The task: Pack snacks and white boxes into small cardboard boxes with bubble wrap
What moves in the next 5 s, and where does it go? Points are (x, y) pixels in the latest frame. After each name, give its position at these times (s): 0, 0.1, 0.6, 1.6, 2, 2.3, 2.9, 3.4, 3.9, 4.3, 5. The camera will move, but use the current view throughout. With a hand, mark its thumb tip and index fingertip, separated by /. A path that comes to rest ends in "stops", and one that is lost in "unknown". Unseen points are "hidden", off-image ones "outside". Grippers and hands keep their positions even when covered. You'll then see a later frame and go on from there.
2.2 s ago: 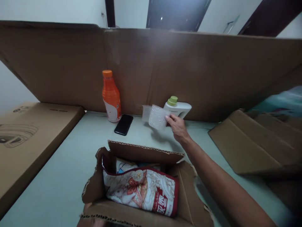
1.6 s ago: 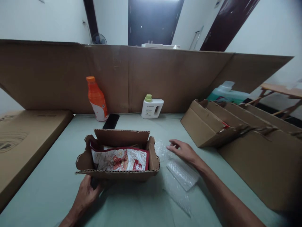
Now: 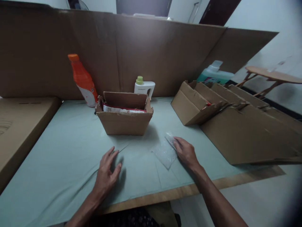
bubble wrap strip: (166, 150) (168, 150) (160, 159) (137, 157) (133, 158) (133, 158) (133, 158) (134, 164) (143, 191) (135, 165) (133, 162)
left hand: (118, 162)/(118, 152) (125, 166)/(125, 155) (142, 166)/(139, 163) (101, 167)/(107, 153) (111, 134)/(107, 121) (113, 132)/(110, 120) (109, 173)/(113, 159) (97, 167)/(99, 165) (131, 140)/(137, 133) (131, 190)/(129, 165) (133, 189)/(135, 175)
right hand: (172, 143)/(170, 140) (175, 138)/(172, 138) (174, 142)/(165, 142) (170, 148)/(168, 150) (147, 132)/(149, 123) (140, 124)/(141, 118) (154, 157)/(152, 150) (160, 152)/(160, 149) outside/(148, 219) (154, 177)/(146, 163) (143, 180)/(138, 180)

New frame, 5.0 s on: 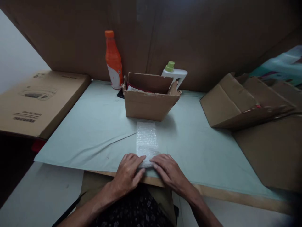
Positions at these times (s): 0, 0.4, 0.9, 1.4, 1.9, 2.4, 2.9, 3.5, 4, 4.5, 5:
small cardboard box with snack bag: (150, 100) (150, 100) (150, 100) (150, 100) (150, 100) (150, 100) (153, 99) (151, 94) (151, 96) (151, 97) (149, 106)
bubble wrap strip: (147, 146) (145, 143) (143, 141) (141, 144) (141, 147) (153, 152) (191, 63) (146, 95) (150, 92) stops
left hand: (143, 168)/(147, 158) (141, 155)/(142, 147) (138, 147)/(139, 139) (136, 143)/(136, 137) (139, 150)/(142, 147) (150, 156)/(150, 148) (137, 104)/(142, 104) (137, 99)/(141, 99) (136, 99)/(139, 96) (122, 102)/(115, 87) (132, 114)/(127, 107)
right hand: (154, 165)/(149, 163) (154, 161)/(150, 155) (150, 154)/(146, 147) (147, 153)/(145, 145) (147, 150)/(143, 147) (158, 155)/(151, 148) (191, 77)/(193, 74) (155, 103)/(154, 104) (156, 93)/(153, 94) (187, 86)/(181, 87) (160, 120)/(162, 112)

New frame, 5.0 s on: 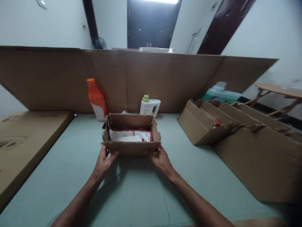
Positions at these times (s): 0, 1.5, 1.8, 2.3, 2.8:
small cardboard box with snack bag: (131, 137) (238, 175) (240, 170) (247, 170) (247, 170)
left hand: (114, 150)/(110, 140) (216, 189)/(203, 161) (210, 190)/(208, 164) outside/(218, 204) outside/(210, 226)
right hand: (143, 150)/(144, 141) (241, 213)/(253, 206) (234, 207)/(247, 199) outside unknown

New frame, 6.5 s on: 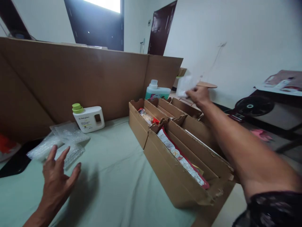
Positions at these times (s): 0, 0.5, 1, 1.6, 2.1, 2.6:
folded bubble wrap bundle: (186, 86) (102, 167) (82, 196) (115, 177) (64, 207) (38, 135)
left hand: (81, 162)/(72, 146) (103, 158)/(102, 158) (81, 188)/(79, 189) (110, 194)/(120, 184) (58, 210)/(67, 198) (36, 133)/(26, 127)
right hand: (181, 91)/(181, 92) (161, 104)/(163, 105) (159, 107)/(162, 109) (123, 133)/(115, 124) unknown

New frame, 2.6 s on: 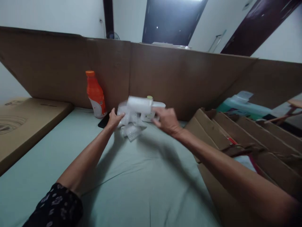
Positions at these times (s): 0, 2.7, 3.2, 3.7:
small cardboard box with snack bag: (241, 186) (124, 163) (122, 160) (119, 157)
rolled bubble wrap piece: (140, 105) (119, 114) stops
bubble wrap strip: hidden (127, 117) (133, 118) (176, 184)
right hand: (155, 119)/(153, 117) (159, 161)/(151, 154) (133, 112)/(135, 109) (193, 184)/(197, 181)

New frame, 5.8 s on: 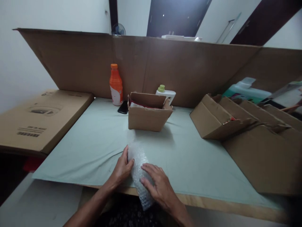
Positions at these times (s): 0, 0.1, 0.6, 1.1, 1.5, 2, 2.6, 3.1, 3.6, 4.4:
bubble wrap strip: (141, 173) (140, 172) (137, 164) (137, 164) (139, 158) (138, 162) (138, 161) (139, 164) (138, 165) (140, 154)
left hand: (133, 159)/(130, 144) (133, 157)/(135, 142) (129, 155)/(128, 140) (130, 161)/(134, 153) (129, 162)/(134, 153) (126, 160)/(127, 144) (132, 137)/(134, 127) (132, 136)/(135, 132) (131, 139)/(135, 132) (130, 167)/(132, 159)
right hand: (140, 179)/(139, 167) (148, 171)/(145, 164) (155, 158)/(153, 153) (149, 137)/(149, 133) (150, 132)/(148, 131) (140, 149)/(138, 145) (140, 180)/(135, 176) (138, 176)/(137, 177) (143, 166)/(139, 157) (149, 167)/(146, 165)

